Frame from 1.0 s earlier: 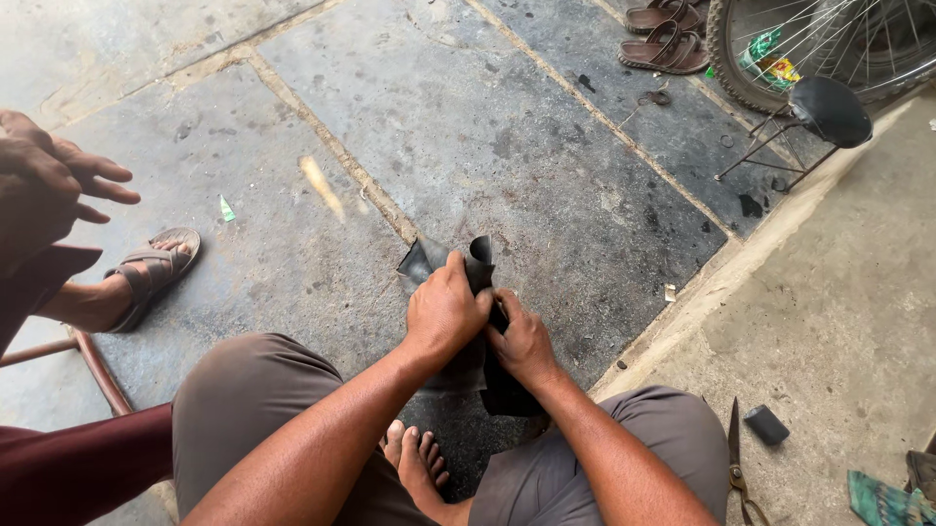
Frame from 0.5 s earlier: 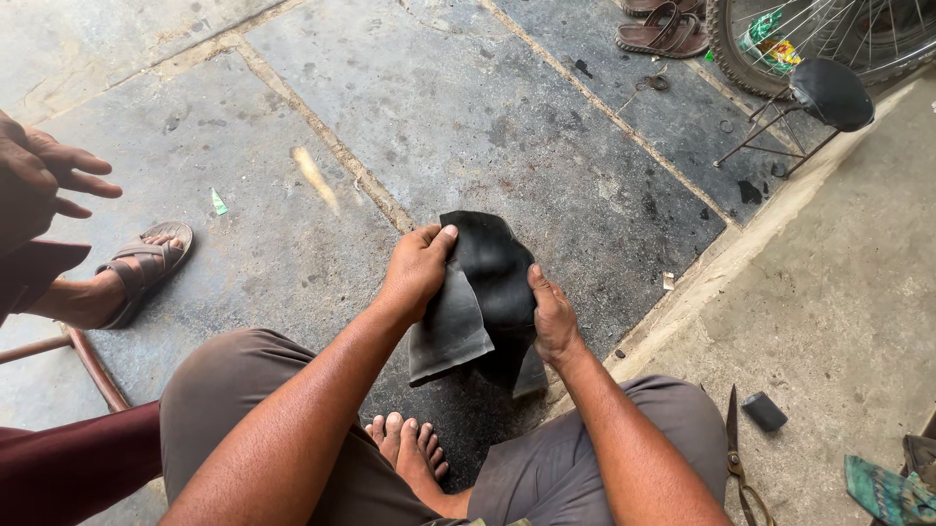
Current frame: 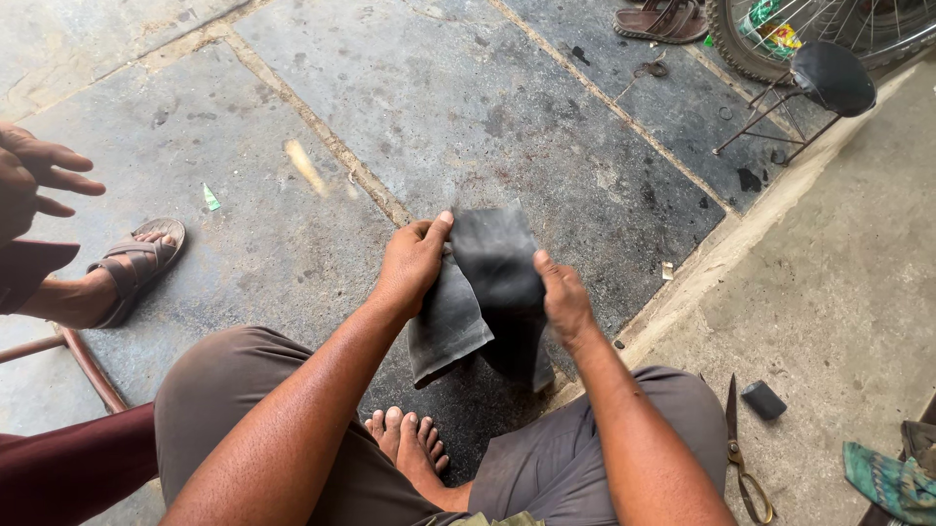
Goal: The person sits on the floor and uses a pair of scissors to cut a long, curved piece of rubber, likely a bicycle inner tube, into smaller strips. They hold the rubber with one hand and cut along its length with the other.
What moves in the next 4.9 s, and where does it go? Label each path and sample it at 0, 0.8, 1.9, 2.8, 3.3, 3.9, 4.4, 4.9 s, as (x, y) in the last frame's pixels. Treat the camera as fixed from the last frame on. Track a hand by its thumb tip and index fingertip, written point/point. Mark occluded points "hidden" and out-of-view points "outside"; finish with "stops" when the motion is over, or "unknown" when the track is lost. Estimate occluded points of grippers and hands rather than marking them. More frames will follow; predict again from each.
black rubber inner tube: (488, 292) (502, 319) (522, 316) (559, 362) (691, 296) (853, 358) (551, 313) (564, 316)
left hand: (446, 213)/(454, 236) (506, 274)/(526, 288) (528, 300)/(537, 291) outside (610, 457)/(621, 446) (616, 517)/(623, 508) (542, 329)/(550, 303) (519, 312)/(541, 281)
right hand: (551, 249)/(527, 271) (500, 319)/(479, 360) (518, 377)/(543, 342) (507, 346)/(509, 334) (608, 146)/(593, 131) (809, 138)/(754, 130) (646, 322)/(613, 321) (578, 359)/(579, 318)

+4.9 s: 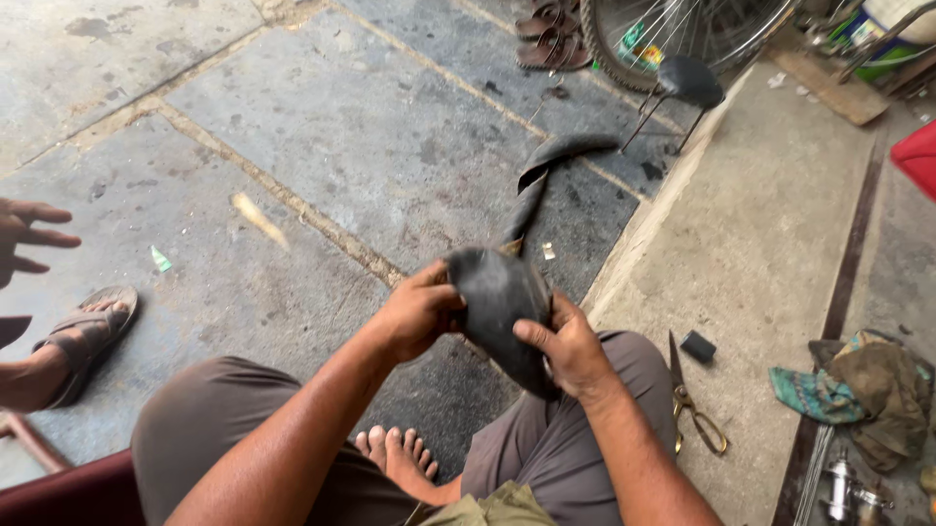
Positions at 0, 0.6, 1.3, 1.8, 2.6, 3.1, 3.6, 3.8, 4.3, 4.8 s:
black rubber inner tube: (505, 292) (491, 278) (491, 271) (485, 294) (484, 289) (481, 304) (464, 316) (461, 316) (471, 288) (470, 287)
brass-handled scissors: (683, 397) (683, 397) (683, 397) (683, 397) (677, 392) (678, 391) (671, 329) (509, 356) (469, 340) (465, 331)
left hand: (464, 296)/(479, 266) (446, 256)/(462, 243) (484, 323)/(488, 304) (463, 304)/(459, 283) (449, 281)/(437, 253) (421, 252)/(420, 231) (418, 238)/(415, 216) (415, 232)/(407, 211) (445, 267)/(439, 236) (444, 263)/(442, 237)
right hand: (522, 326)/(519, 293) (513, 301)/(519, 264) (512, 293)/(528, 260) (522, 300)/(536, 272) (664, 428)/(689, 397) (683, 425)/(692, 411) (640, 370)/(661, 351) (501, 388)/(507, 371) (453, 379)/(464, 360) (447, 367)/(463, 356)

